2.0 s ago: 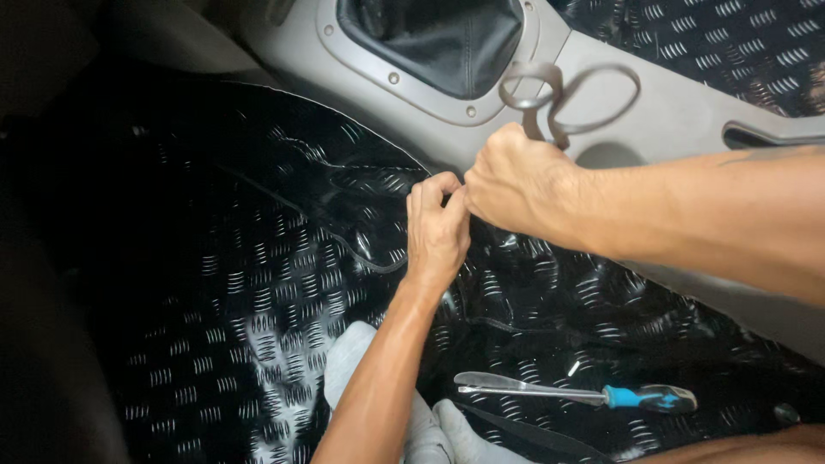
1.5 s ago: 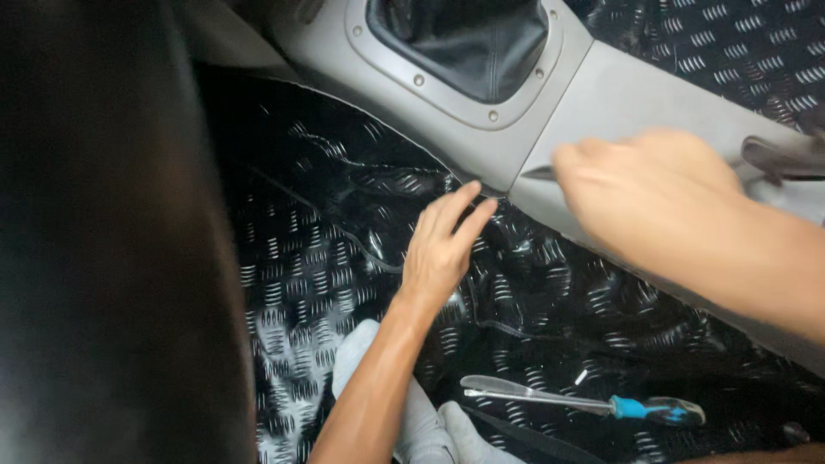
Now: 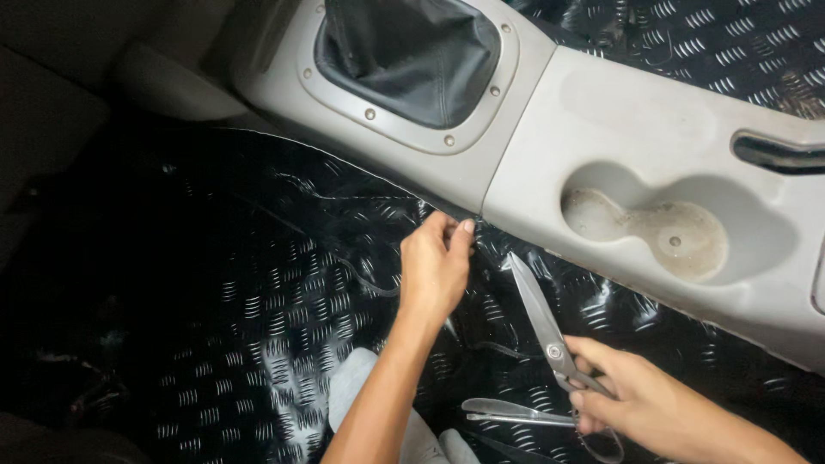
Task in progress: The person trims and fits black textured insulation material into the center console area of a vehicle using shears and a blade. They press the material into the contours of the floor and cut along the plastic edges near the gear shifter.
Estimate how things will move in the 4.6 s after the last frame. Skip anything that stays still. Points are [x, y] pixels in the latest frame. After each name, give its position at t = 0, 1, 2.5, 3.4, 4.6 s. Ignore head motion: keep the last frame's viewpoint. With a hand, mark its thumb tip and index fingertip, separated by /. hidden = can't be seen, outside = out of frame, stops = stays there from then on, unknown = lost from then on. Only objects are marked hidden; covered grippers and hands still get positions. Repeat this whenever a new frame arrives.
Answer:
large metal shears: [556, 352] [599, 306] [546, 369] [471, 235] [467, 251]
left hand: [468, 223]/[462, 234] [469, 223]/[462, 239] [499, 271]/[472, 219] [472, 248]/[469, 241] [465, 261]/[458, 258]
right hand: [566, 398]/[544, 353] [641, 367]/[608, 316] [555, 453]/[547, 397] [429, 398]/[440, 345] [390, 378]/[389, 348]

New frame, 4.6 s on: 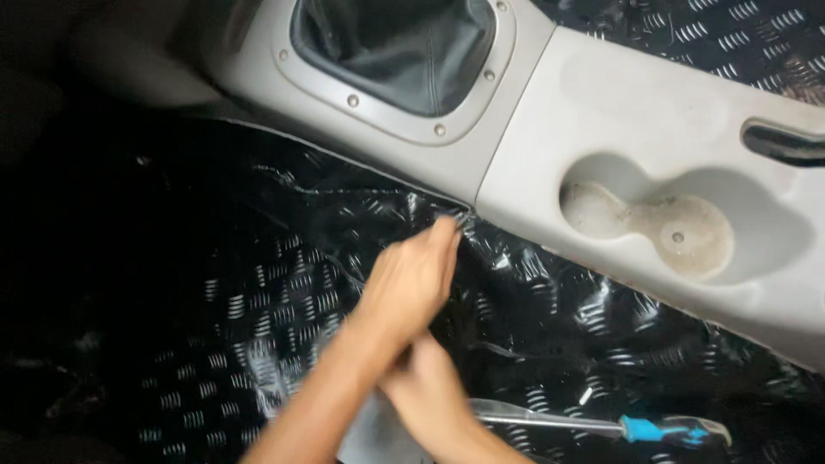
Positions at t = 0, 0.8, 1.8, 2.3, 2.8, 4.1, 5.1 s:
large metal shears: [459, 224] [457, 350] [436, 372] stops
silver butter knife: [528, 414] [533, 395] [535, 313] [451, 245] [453, 234] [433, 204] [449, 212]
left hand: [456, 236]/[449, 232] [442, 309]/[434, 301] [465, 312]/[454, 286] [459, 242]/[476, 245] [458, 234]/[464, 249] [435, 216]/[411, 234] [445, 231]/[437, 241]
right hand: [379, 359]/[379, 329] [576, 418]/[573, 396] [575, 370]/[559, 348] [455, 336]/[440, 314] [446, 335]/[426, 314] [346, 277]/[333, 262] [408, 305]/[392, 283]

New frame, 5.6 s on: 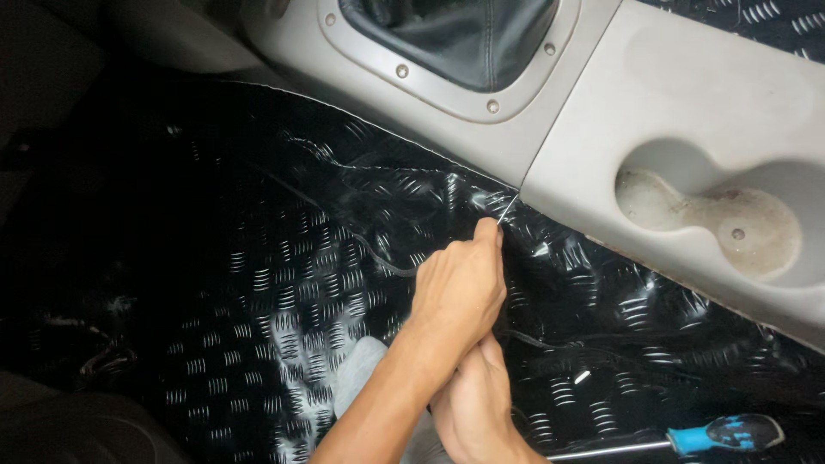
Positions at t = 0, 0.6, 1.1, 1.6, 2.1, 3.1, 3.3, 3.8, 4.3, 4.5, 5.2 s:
large metal shears: [507, 398] [507, 398] [507, 398] [507, 398] [507, 398] [507, 398] [507, 398] [490, 396] [482, 395] [482, 401] [627, 354]
silver butter knife: [503, 215] [506, 211] [496, 229] [457, 279] [556, 337] [550, 425] stops
left hand: [493, 240]/[485, 248] [494, 262]/[490, 244] [484, 253]/[473, 255] [457, 304]/[445, 293] [486, 211]/[502, 176] [482, 201]/[496, 182] [458, 189]/[473, 167] [469, 209]/[481, 186] [482, 220]/[491, 208] [487, 214]/[496, 198] [492, 209]/[510, 196]
right hand: [454, 317]/[438, 291] [473, 308]/[446, 296] [440, 316]/[420, 299] [449, 375]/[439, 353] [585, 373]/[583, 348] [634, 415]/[626, 391] [598, 444]/[587, 418] [489, 441]/[509, 383] [474, 427]/[497, 368] [475, 434]/[500, 360] [653, 415]/[681, 348]

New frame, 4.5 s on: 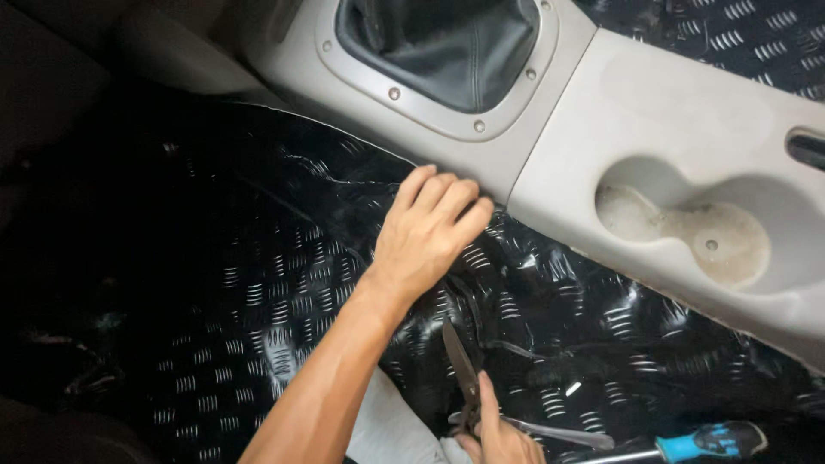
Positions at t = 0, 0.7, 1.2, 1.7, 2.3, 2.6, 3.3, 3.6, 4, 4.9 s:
large metal shears: [470, 392] [607, 325] [622, 255] [625, 240] [621, 260] [620, 259] [632, 304] [621, 279] [621, 254] [575, 208]
left hand: [473, 215]/[481, 199] [478, 210]/[494, 197] [475, 207]/[493, 197] [477, 206]/[495, 196] [473, 206]/[494, 191] [473, 206]/[493, 191] [473, 228]/[488, 201] [495, 217]/[486, 204] [484, 221]/[497, 195] [476, 212]/[491, 197]
right hand: [464, 440]/[488, 365] [633, 410]/[657, 345] [689, 346]/[694, 264] [729, 317]/[697, 245] [660, 333]/[666, 268] [652, 335]/[661, 273] [640, 374]/[667, 330] [652, 367]/[679, 300] [682, 345]/[687, 269] [699, 278]/[645, 196]

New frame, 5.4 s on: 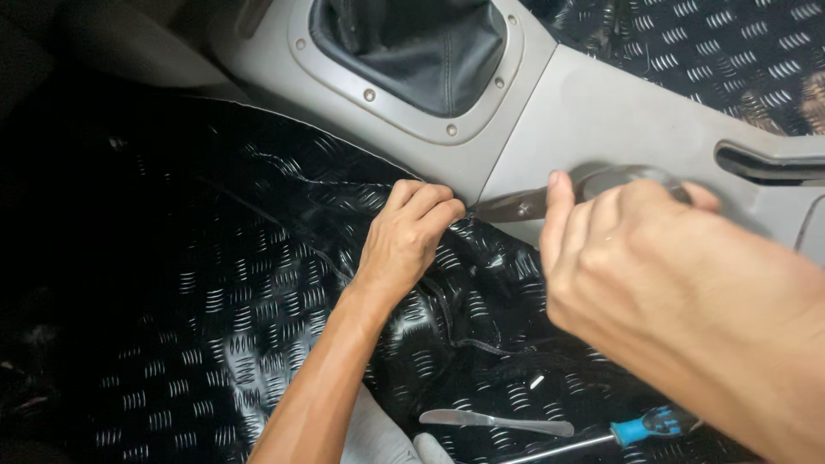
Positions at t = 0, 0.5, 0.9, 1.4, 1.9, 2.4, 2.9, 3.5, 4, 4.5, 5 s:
large metal shears: [526, 206] [554, 220] [567, 260] [550, 274] [538, 264] [529, 274] [532, 262] [518, 260] [514, 270] [512, 269] [501, 261]
left hand: [441, 225]/[460, 207] [441, 223]/[459, 207] [446, 223]/[457, 208] [448, 224]/[464, 210] [450, 223]/[464, 211] [433, 214]/[454, 198] [428, 203]/[441, 193] [430, 203]/[442, 191] [430, 202]/[438, 190] [428, 198]/[428, 192] [426, 199]/[425, 192]
right hand: [617, 256]/[562, 182] [674, 271]/[616, 215] [628, 332]/[625, 271] [565, 334]/[585, 286] [561, 326]/[577, 274] [541, 335]/[563, 288] [546, 325]/[566, 275] [533, 321]/[554, 271] [519, 331]/[545, 284] [522, 330]/[543, 282] [510, 327]/[536, 275]

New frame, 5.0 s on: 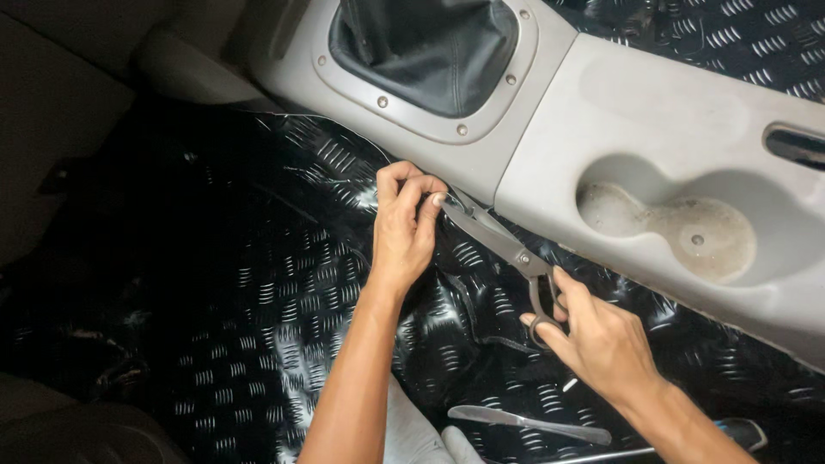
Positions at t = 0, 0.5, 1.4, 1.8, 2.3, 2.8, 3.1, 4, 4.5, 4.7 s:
large metal shears: [523, 259] [573, 300] [490, 332] [533, 288] [692, 186] [646, 180] [639, 187] [667, 179] [668, 194] [659, 191]
left hand: [440, 198]/[439, 191] [447, 211]/[444, 194] [485, 212]/[480, 228] [487, 214]/[483, 232] [490, 209]/[485, 228] [488, 212]/[484, 228] [489, 213]/[485, 227] [489, 213]/[490, 220] stops
right hand: [532, 326]/[560, 273] [586, 368]/[609, 309] [503, 363]/[509, 337] [540, 317]/[531, 295] [539, 215]/[545, 201] [532, 210]/[542, 208] [530, 207]/[545, 209] [535, 211]/[524, 197] [538, 221]/[526, 209] [531, 220]/[516, 208]

